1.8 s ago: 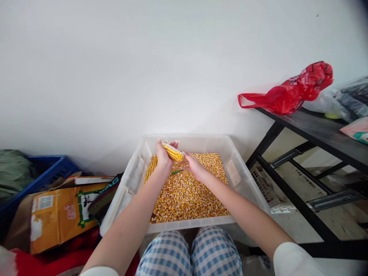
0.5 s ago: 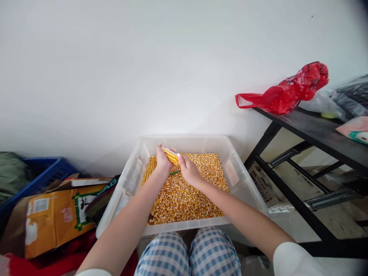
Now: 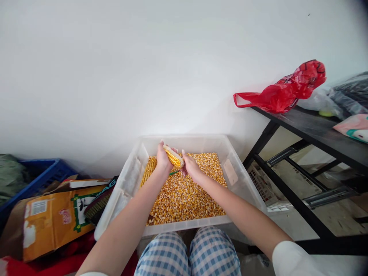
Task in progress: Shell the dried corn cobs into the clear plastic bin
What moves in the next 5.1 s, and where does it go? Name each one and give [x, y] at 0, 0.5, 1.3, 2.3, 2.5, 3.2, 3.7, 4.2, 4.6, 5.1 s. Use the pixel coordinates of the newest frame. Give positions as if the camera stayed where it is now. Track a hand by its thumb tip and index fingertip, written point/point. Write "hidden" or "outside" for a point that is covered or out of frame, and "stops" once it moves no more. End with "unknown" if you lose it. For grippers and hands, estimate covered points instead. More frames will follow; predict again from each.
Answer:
partly shelled corn cob: [174, 156] [172, 158] [177, 159] [190, 148] [191, 149] [190, 148] [188, 148] [190, 149] [187, 152] [186, 153]
left hand: [163, 141]/[167, 147] [166, 143]/[169, 148] [173, 141]/[177, 149] [189, 152]/[189, 143] [195, 162]/[190, 145] [198, 158]/[194, 150] [197, 156]/[192, 149] [198, 158]/[193, 149] [185, 145]/[189, 148] unknown

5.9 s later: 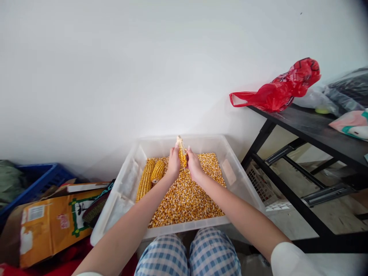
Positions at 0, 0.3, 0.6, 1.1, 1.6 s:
partly shelled corn cob: [182, 153] [178, 153] [176, 151] [174, 149] [171, 150]
right hand: [188, 147]/[179, 153] [182, 150]/[175, 153] [180, 150]/[174, 150] [175, 154]/[172, 152] [173, 159]/[170, 150]

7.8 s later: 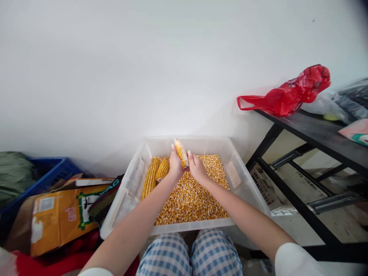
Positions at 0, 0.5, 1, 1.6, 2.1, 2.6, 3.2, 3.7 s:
partly shelled corn cob: [181, 153] [178, 150] [179, 150] [177, 156] [177, 157] [175, 155] [181, 160] [182, 162]
right hand: [189, 153]/[182, 158] [183, 157]/[181, 154] [185, 152]/[183, 151] [186, 157]/[182, 157] [185, 159]/[181, 159] [180, 157]/[180, 158] [186, 156]/[181, 163] [183, 155]/[180, 163]

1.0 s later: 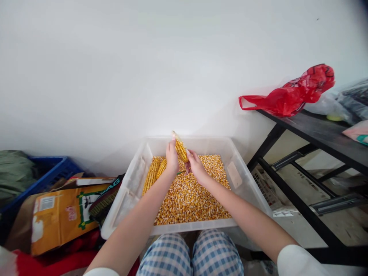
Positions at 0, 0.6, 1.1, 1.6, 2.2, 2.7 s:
partly shelled corn cob: [181, 150] [179, 156] [178, 157] [176, 155] [182, 159] [184, 162]
left hand: [174, 139]/[178, 144] [178, 141]/[178, 147] [177, 144]/[178, 150] [175, 140]/[177, 147] [180, 140]/[185, 147] [184, 143]/[190, 150]
right hand: [186, 152]/[184, 151] [187, 157]/[183, 157] [186, 159]/[182, 159] [182, 156]/[181, 157] [187, 156]/[182, 163] [184, 154]/[181, 162]

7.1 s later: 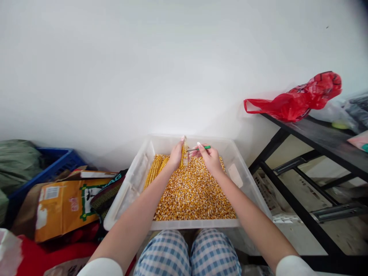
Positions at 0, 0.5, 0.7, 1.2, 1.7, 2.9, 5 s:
partly shelled corn cob: [187, 154] [187, 154] [190, 157] [186, 153] [189, 154] [183, 152] [177, 152]
green-handled metal tool: [201, 149] [200, 151] [203, 149] [203, 147] [203, 149] [200, 150] [191, 156]
right hand: [200, 145]/[195, 149] [197, 147]/[194, 152] [199, 145]/[198, 152] [203, 143]/[199, 147] [202, 143]/[199, 149] [198, 146]/[193, 151] [187, 157]/[183, 161]

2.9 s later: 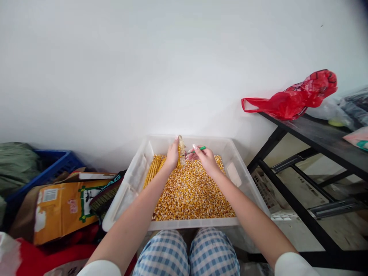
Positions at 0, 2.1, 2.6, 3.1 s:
partly shelled corn cob: [181, 152] [175, 152] [172, 152] [169, 152]
green-handled metal tool: [197, 150] [189, 156] [189, 156] [186, 159]
left hand: [177, 137]/[185, 147] [169, 139]/[177, 146] unknown
right hand: [195, 146]/[191, 151] [185, 157]/[181, 161] [186, 156]/[183, 158] [183, 159]/[179, 159]

